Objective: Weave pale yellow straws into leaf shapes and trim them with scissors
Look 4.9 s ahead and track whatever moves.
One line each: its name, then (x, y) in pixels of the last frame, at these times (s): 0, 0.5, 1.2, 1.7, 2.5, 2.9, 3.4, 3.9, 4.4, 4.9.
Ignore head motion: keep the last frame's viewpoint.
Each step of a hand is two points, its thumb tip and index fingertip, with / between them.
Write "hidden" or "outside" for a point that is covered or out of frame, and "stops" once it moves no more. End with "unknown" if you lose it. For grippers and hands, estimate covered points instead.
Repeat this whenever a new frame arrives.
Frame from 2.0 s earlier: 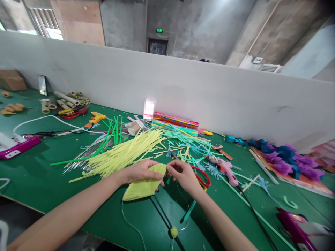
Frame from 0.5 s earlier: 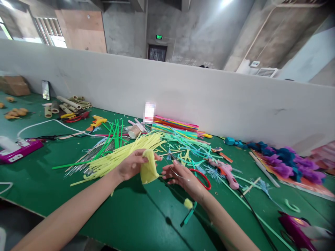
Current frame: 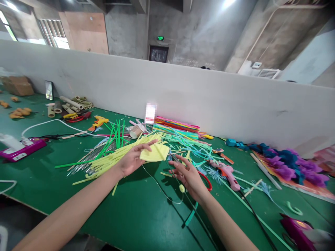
pale yellow woven leaf on green stem: (156, 153) (159, 151) (171, 169) stops
left hand: (150, 152)/(151, 151) (150, 149)/(153, 147) (159, 158)/(162, 167) (163, 167)/(164, 163) (161, 164)/(160, 172) (159, 162)/(161, 170) (162, 164)/(161, 173) (160, 162)/(164, 168) (158, 159)/(162, 171) (158, 160)/(157, 171)
right hand: (175, 163)/(175, 156) (178, 159)/(176, 159) (177, 167)/(174, 168) stops

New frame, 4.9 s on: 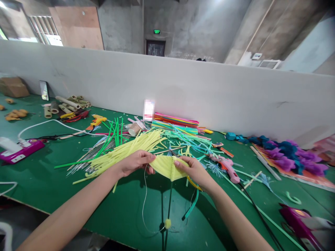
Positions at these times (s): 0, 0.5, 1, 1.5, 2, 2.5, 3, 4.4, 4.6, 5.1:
left hand: (157, 157)/(157, 167) (157, 165)/(155, 165) (156, 157)/(152, 163) (155, 163)/(153, 167) (159, 169)/(156, 175) (160, 174)/(162, 175) (158, 167)/(160, 166) (154, 160)/(156, 154) (154, 162)/(157, 155) (157, 164)/(158, 156)

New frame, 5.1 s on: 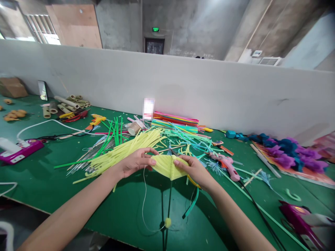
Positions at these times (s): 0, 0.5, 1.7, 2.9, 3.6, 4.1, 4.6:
pale yellow woven leaf on green stem: (170, 167) (170, 166) (170, 167) (167, 161) (164, 158) stops
left hand: (157, 163)/(158, 155) (156, 155)/(158, 155) (161, 168)/(161, 168) (157, 159)/(156, 153) (154, 155)/(154, 150) (155, 157)/(153, 151) (155, 158)/(154, 151)
right hand: (175, 162)/(172, 165) (175, 161)/(173, 164) (174, 162)/(173, 166) (183, 151)/(178, 157) (180, 155)/(178, 165) (180, 156)/(179, 158) (178, 158)/(174, 158)

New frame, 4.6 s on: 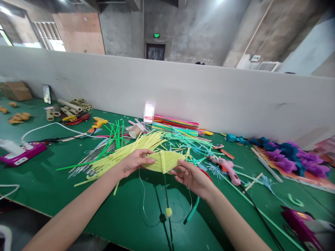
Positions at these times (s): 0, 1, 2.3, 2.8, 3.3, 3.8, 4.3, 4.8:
pale yellow woven leaf on green stem: (163, 162) (154, 160) (164, 159) (164, 159) (165, 158) (167, 159) (172, 180) (170, 181)
left hand: (155, 161)/(154, 155) (151, 154)/(151, 152) (166, 172)/(168, 159) (166, 171)/(167, 167) (164, 169)/(165, 168) (157, 155)/(157, 157) (164, 170)/(161, 171) (162, 168)/(157, 170)
right hand: (178, 161)/(175, 161) (170, 168)/(162, 168) (175, 161)/(172, 160) (175, 162)/(172, 160) (176, 161)/(173, 161) (175, 163)/(175, 161) (171, 167)/(170, 167) (171, 169)/(171, 169)

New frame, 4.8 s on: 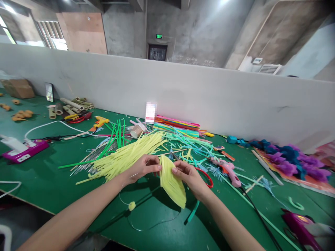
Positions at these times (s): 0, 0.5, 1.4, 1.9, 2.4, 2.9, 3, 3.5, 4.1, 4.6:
pale yellow woven leaf on green stem: (172, 181) (170, 184) (176, 161) (162, 160) (154, 156) (155, 155) (155, 156) (156, 158) (158, 163) (155, 163)
left hand: (164, 168)/(159, 170) (157, 168)/(158, 165) (164, 175)/(168, 157) (164, 164)/(168, 161) (160, 158)/(162, 161) (162, 159)/(163, 161) (162, 159)/(163, 161) (163, 160)/(164, 153) (163, 161)/(165, 157) (158, 155)/(162, 152)
right hand: (173, 169)/(172, 169) (171, 172)/(170, 172) (185, 158)/(185, 157) (167, 169)/(165, 159) (215, 158)/(219, 159) (222, 169)/(236, 173) (221, 168)/(234, 173) (218, 158)/(224, 155) (181, 171)/(176, 169) (183, 166)/(182, 164)

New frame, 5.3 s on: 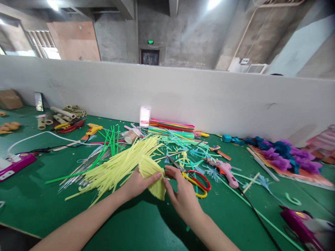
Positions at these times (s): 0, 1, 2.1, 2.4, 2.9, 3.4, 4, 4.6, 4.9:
pale yellow woven leaf on green stem: (152, 175) (153, 185) (153, 175) (154, 173) stops
left hand: (161, 174)/(160, 171) (160, 182)/(166, 175) (163, 172)/(160, 174) (164, 177)/(162, 178) (165, 174)/(162, 178) (165, 173)/(163, 175) (163, 171)/(160, 171) stops
right hand: (167, 180)/(167, 168) (168, 177)/(167, 181) (164, 177)/(164, 180) (166, 176)/(166, 178) (166, 177)/(166, 180) (165, 175)/(165, 178) (164, 181)/(164, 191) (167, 182)/(164, 183) (168, 182)/(164, 177)

